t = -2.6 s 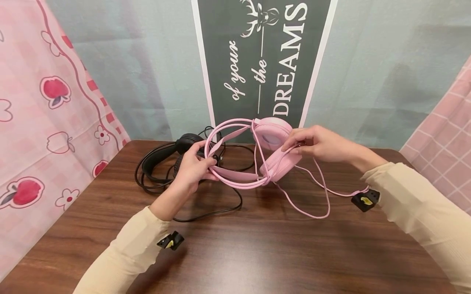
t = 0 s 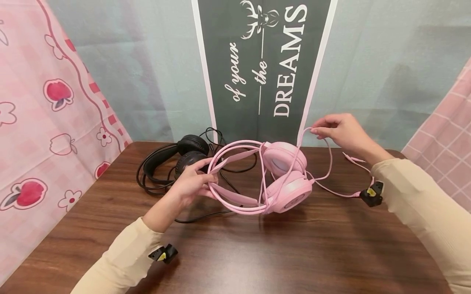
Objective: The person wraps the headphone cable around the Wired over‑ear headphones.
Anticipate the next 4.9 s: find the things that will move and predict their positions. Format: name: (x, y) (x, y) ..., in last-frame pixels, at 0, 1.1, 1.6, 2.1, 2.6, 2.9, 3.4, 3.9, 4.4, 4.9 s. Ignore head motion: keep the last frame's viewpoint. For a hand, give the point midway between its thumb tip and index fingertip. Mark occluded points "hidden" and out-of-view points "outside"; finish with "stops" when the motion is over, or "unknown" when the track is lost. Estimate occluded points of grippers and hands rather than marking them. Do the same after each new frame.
pink wired over-ear headphones: (263, 176) (282, 193) (281, 191) (277, 187) (270, 181) (268, 178) (262, 170) (255, 158) (247, 147) (241, 141)
left hand: (221, 171) (235, 176) (233, 177) (227, 175) (221, 173) (217, 172) (213, 168) (205, 162) (197, 155) (194, 153)
right hand: (318, 131) (302, 136) (303, 145) (314, 148) (327, 148) (326, 149) (328, 154) (330, 160) (334, 159) (331, 160)

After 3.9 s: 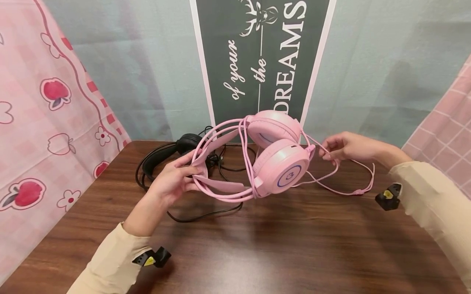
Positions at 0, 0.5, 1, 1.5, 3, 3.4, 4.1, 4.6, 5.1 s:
pink wired over-ear headphones: (255, 157) (246, 146) (240, 140) (238, 139) (230, 133) (230, 134) (235, 133) (230, 135) (228, 134)
left hand: (204, 161) (196, 154) (193, 152) (193, 152) (195, 151) (196, 154) (203, 159) (199, 159) (198, 156)
right hand: (329, 159) (334, 157) (330, 158) (333, 162) (311, 166) (310, 168) (309, 170) (310, 175) (306, 175)

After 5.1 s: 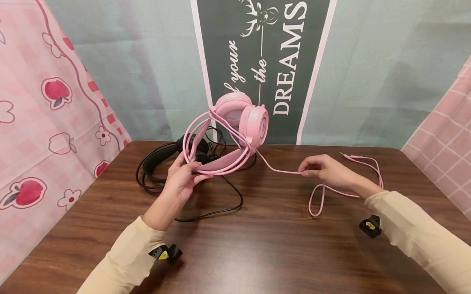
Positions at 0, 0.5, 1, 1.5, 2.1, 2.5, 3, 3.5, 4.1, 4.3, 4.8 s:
pink wired over-ear headphones: (228, 134) (231, 136) (235, 142) (240, 144) (246, 148) (244, 148) (245, 151) (241, 153) (239, 154) (239, 154) (244, 157)
left hand: (199, 156) (201, 155) (204, 156) (206, 158) (211, 162) (209, 161) (210, 162) (207, 164) (206, 165) (206, 164) (210, 164)
right hand: (306, 175) (297, 177) (295, 163) (298, 152) (299, 149) (302, 151) (309, 140) (315, 135) (316, 137) (314, 134) (308, 131)

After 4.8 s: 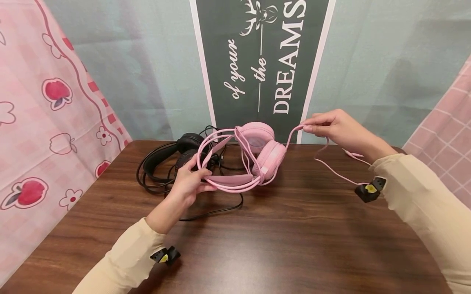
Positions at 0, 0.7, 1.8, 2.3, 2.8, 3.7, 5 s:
pink wired over-ear headphones: (244, 157) (261, 170) (265, 181) (270, 184) (273, 188) (277, 193) (276, 184)
left hand: (210, 163) (222, 168) (225, 176) (229, 178) (232, 180) (234, 183) (230, 177)
right hand: (308, 130) (300, 134) (309, 132) (315, 125) (310, 123) (306, 133) (311, 151)

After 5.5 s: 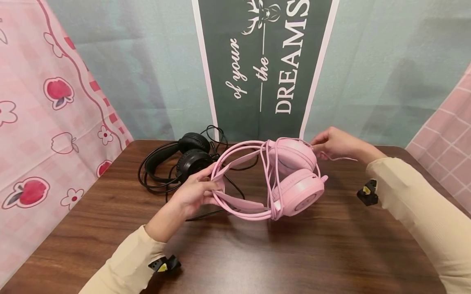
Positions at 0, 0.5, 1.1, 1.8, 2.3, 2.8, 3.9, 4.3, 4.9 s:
pink wired over-ear headphones: (270, 179) (257, 167) (246, 158) (267, 182) (274, 175) (264, 160) (229, 141) (225, 140) (230, 136)
left hand: (224, 175) (211, 170) (202, 167) (220, 181) (223, 179) (217, 173) (192, 164) (190, 162) (195, 160)
right hand: (316, 152) (324, 158) (324, 157) (315, 149) (323, 156) (327, 161) (331, 166) (327, 169) (315, 178)

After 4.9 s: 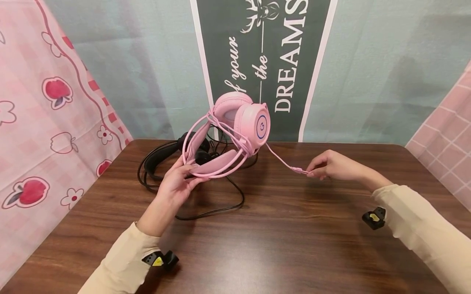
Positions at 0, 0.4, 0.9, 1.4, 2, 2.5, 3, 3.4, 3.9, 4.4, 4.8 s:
pink wired over-ear headphones: (229, 135) (233, 134) (235, 134) (241, 135) (247, 144) (254, 151) (259, 161) (264, 168) (265, 172) (270, 176) (275, 179)
left hand: (194, 159) (199, 156) (204, 156) (210, 155) (212, 156) (217, 159) (222, 162) (225, 166) (225, 169) (229, 171) (233, 174)
right hand: (314, 177) (313, 179) (306, 183) (302, 186) (302, 177) (304, 171) (303, 164) (305, 163) (312, 148) (318, 139) (315, 138)

